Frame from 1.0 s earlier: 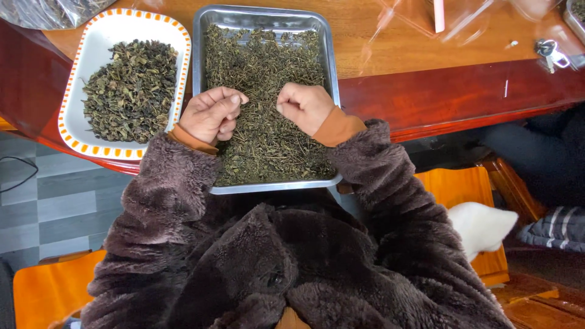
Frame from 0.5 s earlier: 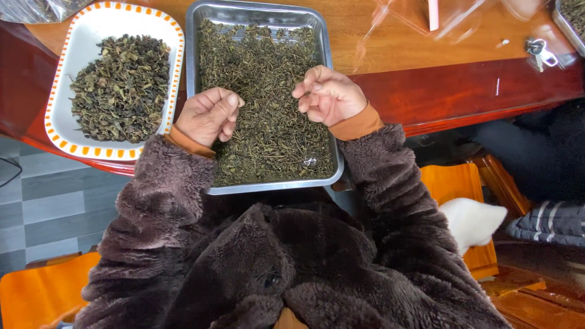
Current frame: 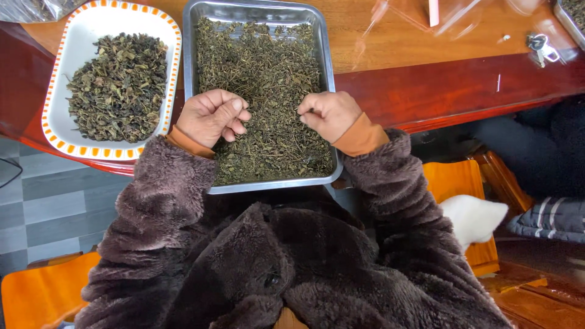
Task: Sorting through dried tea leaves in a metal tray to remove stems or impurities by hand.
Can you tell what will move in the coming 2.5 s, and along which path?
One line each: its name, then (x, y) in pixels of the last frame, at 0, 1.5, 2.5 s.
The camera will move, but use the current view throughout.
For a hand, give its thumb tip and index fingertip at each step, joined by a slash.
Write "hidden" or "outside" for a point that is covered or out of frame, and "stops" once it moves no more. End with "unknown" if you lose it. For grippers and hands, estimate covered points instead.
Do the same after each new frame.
left hand: (241, 101)/(245, 106) (243, 112)/(250, 102) (266, 139)/(265, 130)

